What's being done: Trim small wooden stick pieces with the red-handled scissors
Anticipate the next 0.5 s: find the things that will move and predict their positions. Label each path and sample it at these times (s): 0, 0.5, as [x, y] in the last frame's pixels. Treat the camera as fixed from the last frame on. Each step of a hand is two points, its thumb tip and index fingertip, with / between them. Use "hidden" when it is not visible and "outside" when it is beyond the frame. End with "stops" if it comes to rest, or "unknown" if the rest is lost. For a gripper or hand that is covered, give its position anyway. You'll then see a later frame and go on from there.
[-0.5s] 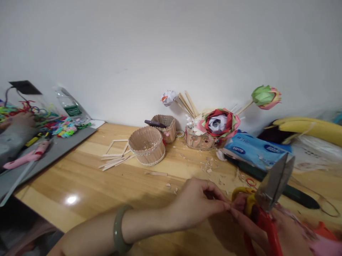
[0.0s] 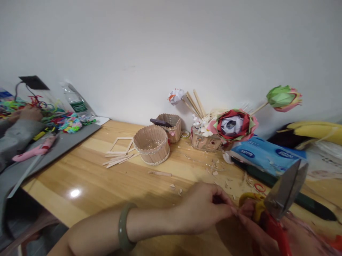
red and yellow handled scissors: [273, 212] [278, 206]
left hand: [234, 212]/[236, 215] [225, 211]/[227, 211]
right hand: [240, 211]/[243, 222] [246, 208]/[249, 212]

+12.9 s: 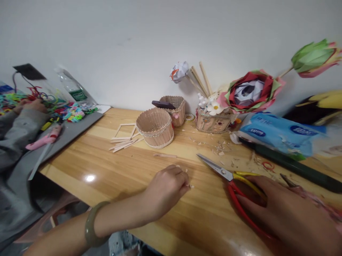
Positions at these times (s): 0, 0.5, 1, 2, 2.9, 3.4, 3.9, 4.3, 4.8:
small pale wood chip: hidden hidden hidden hidden [186, 171] [186, 171] [186, 171] [186, 171] [194, 176]
left hand: [189, 185]/[186, 187] [186, 184]/[187, 189] [190, 185]/[189, 184] [190, 184]/[189, 185] [187, 184]/[185, 184] [186, 183]/[186, 182] [173, 167]/[175, 170] [181, 168]/[182, 167] [194, 174]/[193, 176]
right hand: [234, 186]/[243, 188] [235, 185]/[243, 187] [234, 184]/[243, 188] [233, 184]/[243, 188] [234, 187]/[242, 188] [234, 186]/[244, 189] [233, 186]/[242, 188] [235, 184]/[242, 180] [234, 185]/[242, 182]

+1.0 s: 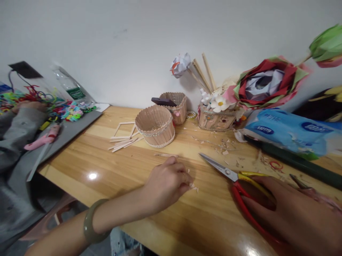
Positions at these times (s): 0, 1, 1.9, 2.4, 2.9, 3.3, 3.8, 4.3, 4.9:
small pale wood chip: hidden hidden [188, 172] [188, 172] [188, 172] [188, 172] [197, 177] stops
left hand: [193, 186]/[191, 185] [192, 186]/[192, 187] [190, 185]/[187, 185] [189, 184]/[188, 183] [175, 168]/[177, 170] [182, 169]/[184, 167] [197, 175]/[195, 177] [192, 185]/[189, 186] [188, 177]/[188, 182]
right hand: [240, 185]/[249, 189] [239, 186]/[249, 189] [239, 188]/[248, 189] [240, 187]/[249, 190] [238, 187]/[247, 189] [241, 186]/[247, 181] [240, 186]/[248, 183] [242, 186]/[251, 181] [240, 185]/[248, 181]

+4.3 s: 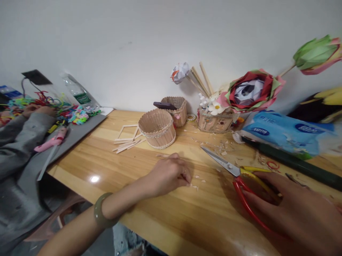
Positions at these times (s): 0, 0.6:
left hand: [192, 184]/[189, 185] [189, 176]/[189, 181]

